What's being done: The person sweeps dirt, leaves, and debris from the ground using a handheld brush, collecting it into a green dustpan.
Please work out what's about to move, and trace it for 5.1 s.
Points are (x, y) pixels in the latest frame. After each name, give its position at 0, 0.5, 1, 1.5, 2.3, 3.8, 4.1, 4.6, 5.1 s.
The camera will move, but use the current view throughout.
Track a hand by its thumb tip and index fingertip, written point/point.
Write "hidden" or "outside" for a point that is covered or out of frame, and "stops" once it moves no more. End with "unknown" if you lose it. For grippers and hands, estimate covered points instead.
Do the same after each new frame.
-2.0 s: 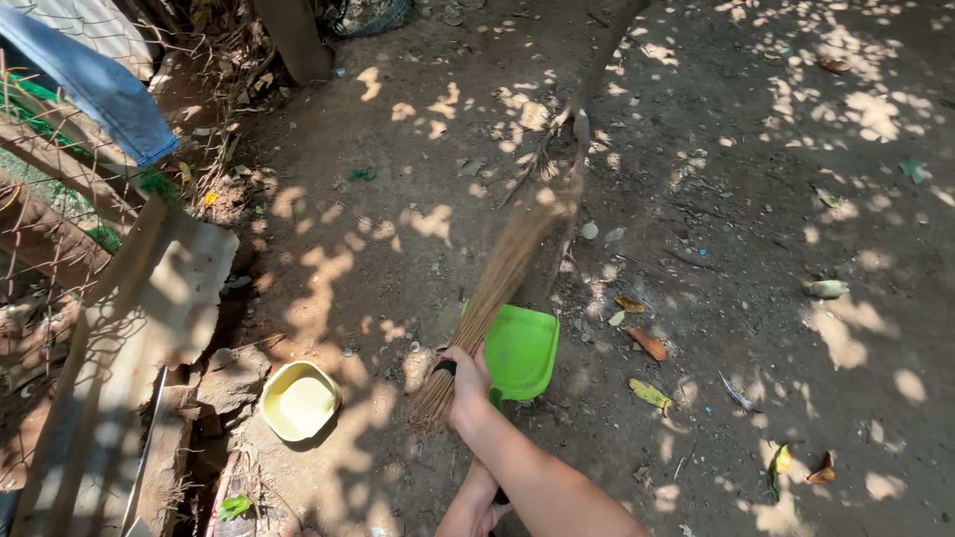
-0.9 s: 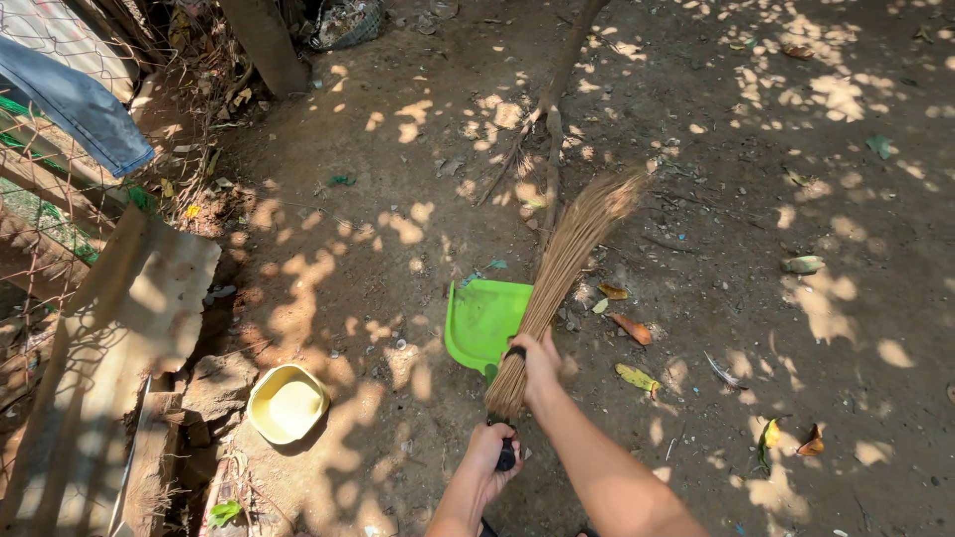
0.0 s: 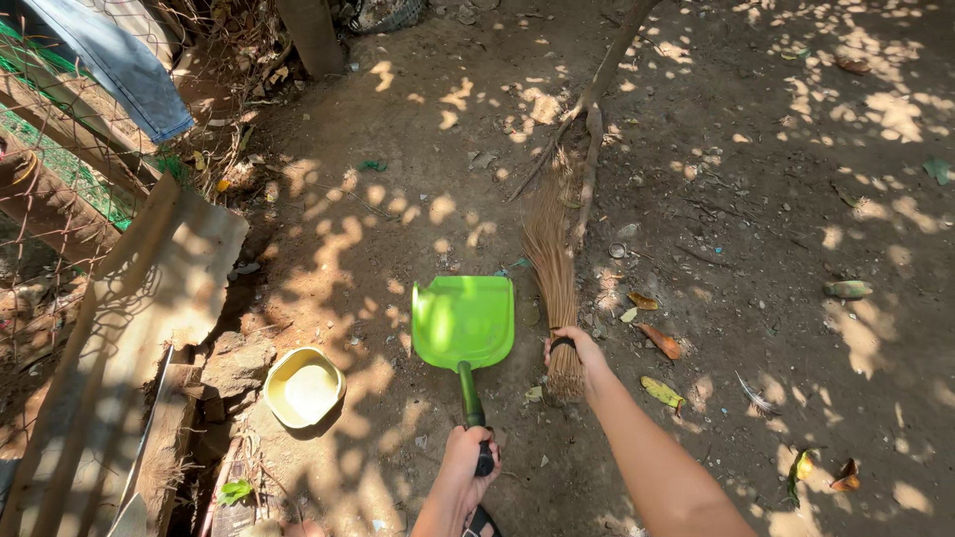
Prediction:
brown stick broom: (557, 283) (563, 263) (603, 318) (626, 387) (707, 415) outside outside outside outside
green dustpan: (463, 324) (445, 319) (451, 310) (522, 300) (599, 309) (604, 504) (621, 531) outside outside
yellow and dark green leaf: (798, 470) (798, 470) (798, 470) (798, 470) (798, 470) (798, 470) outside outside outside
curled brown leaf: (846, 476) (846, 476) (846, 476) (846, 476) (846, 476) (846, 476) (846, 476) (846, 476) outside
left hand: (491, 432)/(487, 433) (476, 423)/(476, 424) (483, 410)/(484, 413) (543, 402)/(542, 405) (594, 402)/(594, 406) outside outside outside outside
right hand: (556, 332)/(548, 338) (556, 350)/(580, 328) (575, 400)/(607, 375) (616, 461)/(638, 436) (666, 464)/(683, 451) outside outside outside outside

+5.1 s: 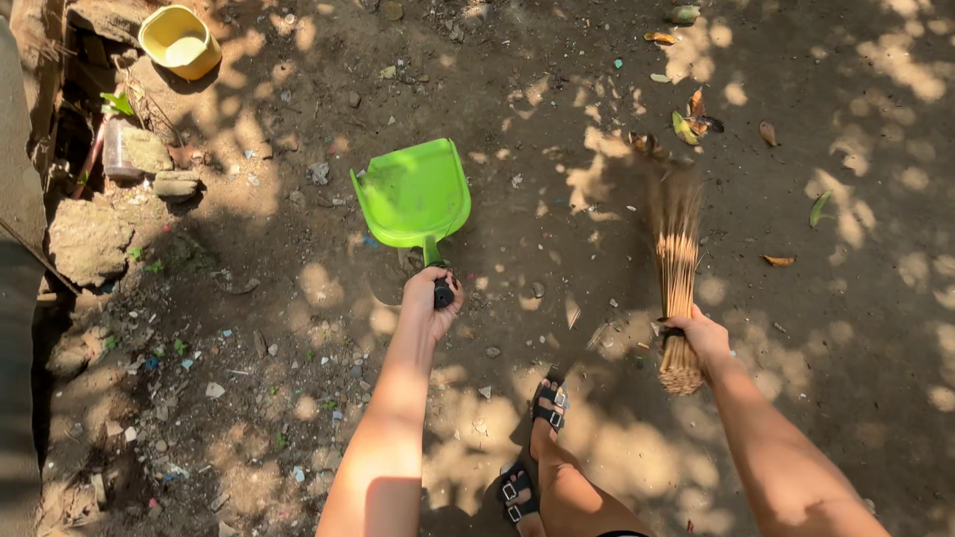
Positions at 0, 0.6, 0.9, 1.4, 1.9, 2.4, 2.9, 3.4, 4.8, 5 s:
brown stick broom: (677, 276) (623, 333) (617, 331) (657, 346) (807, 379) (909, 404) (783, 348) (916, 327) (725, 142) (844, 122)
green dustpan: (413, 195) (424, 264) (413, 267) (475, 251) (601, 236) (699, 216) (728, 216) (690, 218) outside outside
orange-brown leaf: (695, 103) (695, 103) (695, 103) (695, 103) (695, 103) (695, 103) (695, 103) (695, 103) (695, 103) (765, 77)
yellow-green oval leaf: (683, 128) (683, 128) (683, 128) (683, 128) (683, 128) (683, 128) (683, 128) (683, 128) (683, 128) (755, 118)
yellow and dark green leaf: (716, 143) (883, 155) (848, 112) stops
curled brown leaf: (645, 145) (721, 111) (721, 111) (721, 111) (721, 111) (721, 111) (721, 111) (721, 111) (721, 111) (797, 105)
narrow green leaf: (818, 209) (818, 209) (818, 209) (818, 209) (818, 209) (818, 209) outside (929, 164) stops
narrow orange leaf: (779, 260) (779, 260) (779, 260) (779, 260) (779, 260) (779, 260) outside outside stops
left hand: (442, 273)/(444, 276) (441, 340)/(441, 344) (445, 339)/(445, 341) (498, 334)/(500, 335) (612, 312)/(611, 311) (682, 297)/(684, 303) (711, 293)/(713, 298) (668, 313)/(671, 318) (681, 69)/(683, 73) (685, 46)/(685, 53)
right hand: (661, 328)/(662, 314) (653, 392)/(651, 370) (611, 422)/(611, 390) (694, 404)/(681, 383) (816, 460)/(814, 422) (928, 462)/(914, 447) (811, 396)/(795, 369) (882, 369)/(873, 374) (748, 169)/(739, 169) (834, 150)/(824, 164)

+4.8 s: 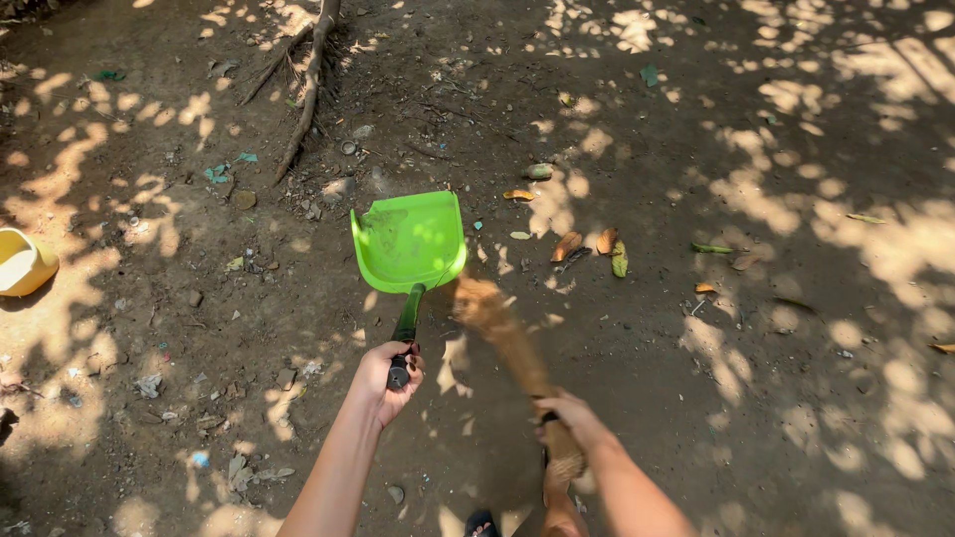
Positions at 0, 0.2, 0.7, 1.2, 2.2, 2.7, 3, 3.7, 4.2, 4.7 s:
brown stick broom: (519, 362) (644, 328) (522, 258) (578, 226) (465, 178) (469, 120) (450, 92) (527, 54) (525, 9) outside
green dustpan: (409, 243) (411, 224) (426, 192) (394, 197) (378, 101) (341, 40) (333, 20) outside outside outside
orange-brown leaf: (567, 246) (611, 232) (704, 204) (704, 204) (704, 204) (704, 204) (704, 204) (704, 204) (704, 204) hidden
yellow-green oval leaf: (619, 260) (672, 261) (861, 265) (856, 262) hidden hidden hidden hidden hidden hidden
small orange-yellow leaf: (518, 194) (518, 194) (518, 194) (718, 214) (736, 233) (736, 233) (736, 233) (736, 233) (736, 233) hidden
pale green curled leaf: (539, 172) (539, 172) (539, 172) (539, 172) (718, 136) hidden hidden hidden hidden hidden
curled brown leaf: (606, 240) (666, 241) (877, 242) hidden hidden hidden hidden hidden hidden hidden
left hand: (406, 345)/(410, 348) (413, 315)/(417, 320) (428, 278)/(434, 283) (412, 285)/(416, 288) (393, 168)/(397, 172) (361, 114)/(364, 119) (347, 89)/(351, 94) (380, 6)/(384, 10) outside outside
right hand: (538, 401)/(540, 389) (635, 362)/(633, 371) (540, 297)/(538, 292) (541, 272)/(552, 263) (481, 201)/(481, 203) (454, 158)/(457, 159) (460, 119)/(459, 133) (528, 74)/(525, 81) (509, 29)/(521, 39) (552, 9)/(551, 23)

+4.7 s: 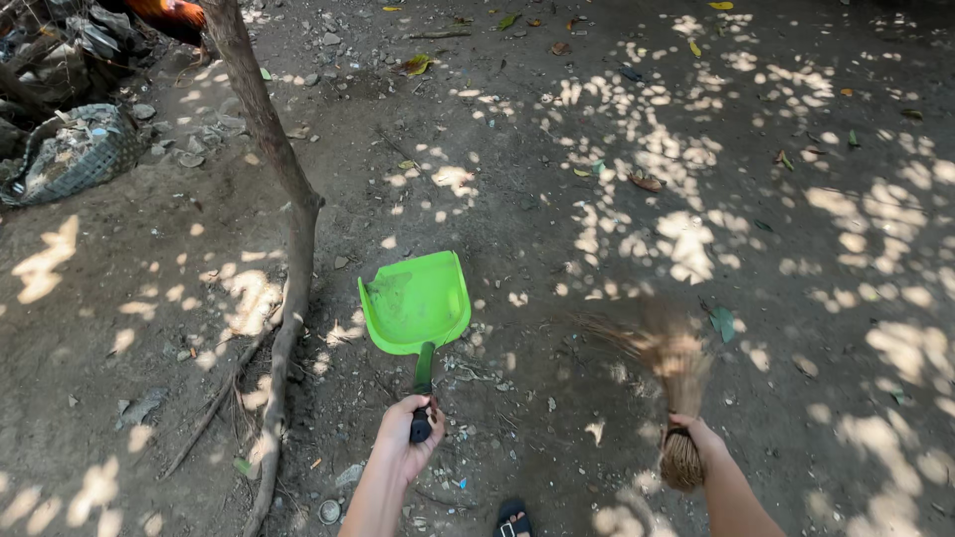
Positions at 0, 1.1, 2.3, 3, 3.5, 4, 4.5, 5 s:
brown stick broom: (680, 385) (681, 192) (467, 68) (400, 10) outside outside outside outside
green dustpan: (416, 304) (483, 130) (362, 28) outside outside outside outside outside
broad pale green leaf: hidden (248, 66) (248, 66) (248, 66) (248, 66) (248, 66) (248, 66) (233, 1)
broad yellow-brown leaf: (416, 64) (416, 64) (416, 64) (416, 64) outside outside hidden hidden
left hand: (425, 397)/(429, 399) (503, 182)/(505, 187) (390, 59)/(392, 62) (320, 9)/(324, 14) outside outside outside outside
right hand: (650, 410)/(647, 424) (663, 235)/(673, 232) (498, 84)/(497, 87) (422, 19)/(423, 25) outside outside outside outside

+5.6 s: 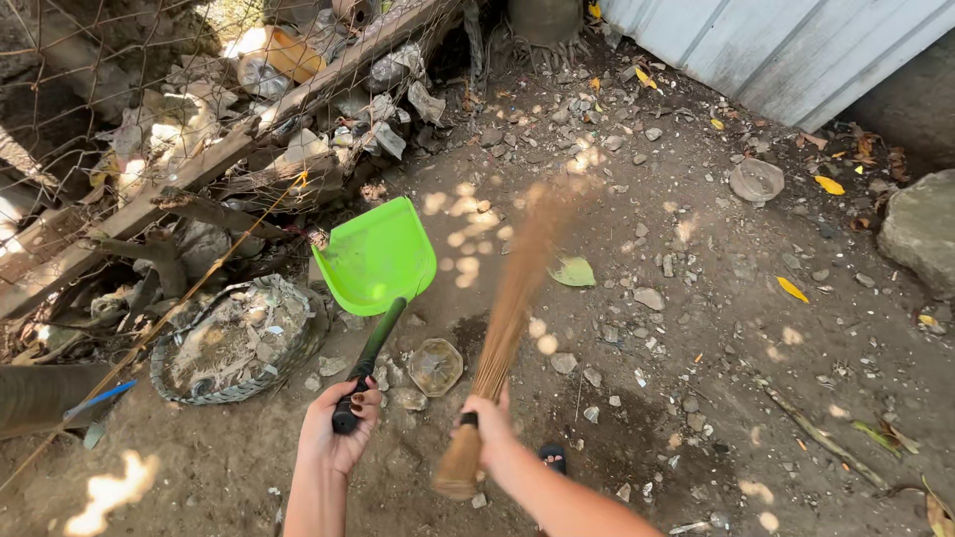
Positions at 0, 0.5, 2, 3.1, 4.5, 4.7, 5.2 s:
brown stick broom: (504, 336) (540, 339) (710, 126) (616, 42) (619, 2) (657, 19) (636, 31)
green dustpan: (376, 260) (357, 264) (499, 133) (513, 25) (545, 19) (549, 26) (556, 33)
broad pale green leaf: (573, 272) (645, 279) hidden hidden hidden hidden hidden
left hand: (352, 384)/(367, 381) (338, 387)/(353, 385) (479, 193)/(485, 198) (479, 68)/(480, 74) (496, 61)/(497, 68) (491, 71)/(495, 77) (503, 71)/(504, 75)
right hand: (469, 402)/(507, 375) (480, 386)/(529, 376) (677, 132)/(671, 138) (608, 66)/(601, 73) (596, 24)/(587, 27) (652, 29)/(646, 36) (622, 57)/(616, 65)

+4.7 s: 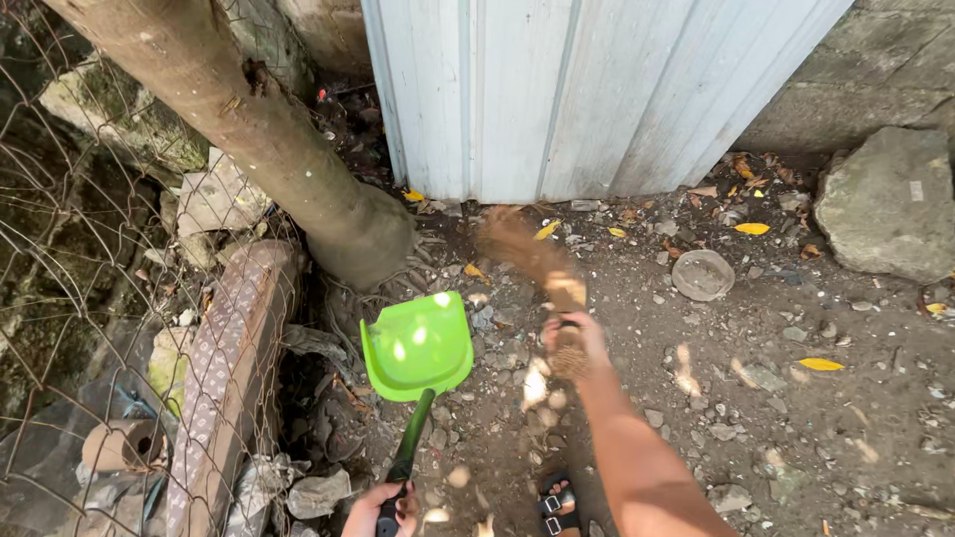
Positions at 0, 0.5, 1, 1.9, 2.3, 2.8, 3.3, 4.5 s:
brown stick broom: (555, 291) (539, 316) (573, 317) (688, 254) (702, 239) (719, 229) (775, 225) (808, 212)
green dustpan: (418, 348) (429, 340) (430, 320) (546, 215) (534, 211) (546, 183) (546, 191) (590, 190)
slender yellow leaf: (548, 230) (548, 230) (548, 230) (548, 230) (548, 230) (548, 230) (784, 179) (867, 155)
left hand: (398, 485)/(407, 484) (407, 457)/(412, 457) (421, 433)/(428, 434) (522, 313)/(528, 317) (514, 302)/(522, 309) (516, 269)/(522, 275) (517, 274)/(522, 278) (559, 253)/(563, 259)
right hand: (563, 313)/(556, 315) (555, 372)/(550, 375) (563, 370)/(562, 362) (652, 285)/(639, 289) (664, 263)/(646, 264) (657, 235)/(646, 238) (738, 230)/(723, 232) (798, 243)/(763, 245)

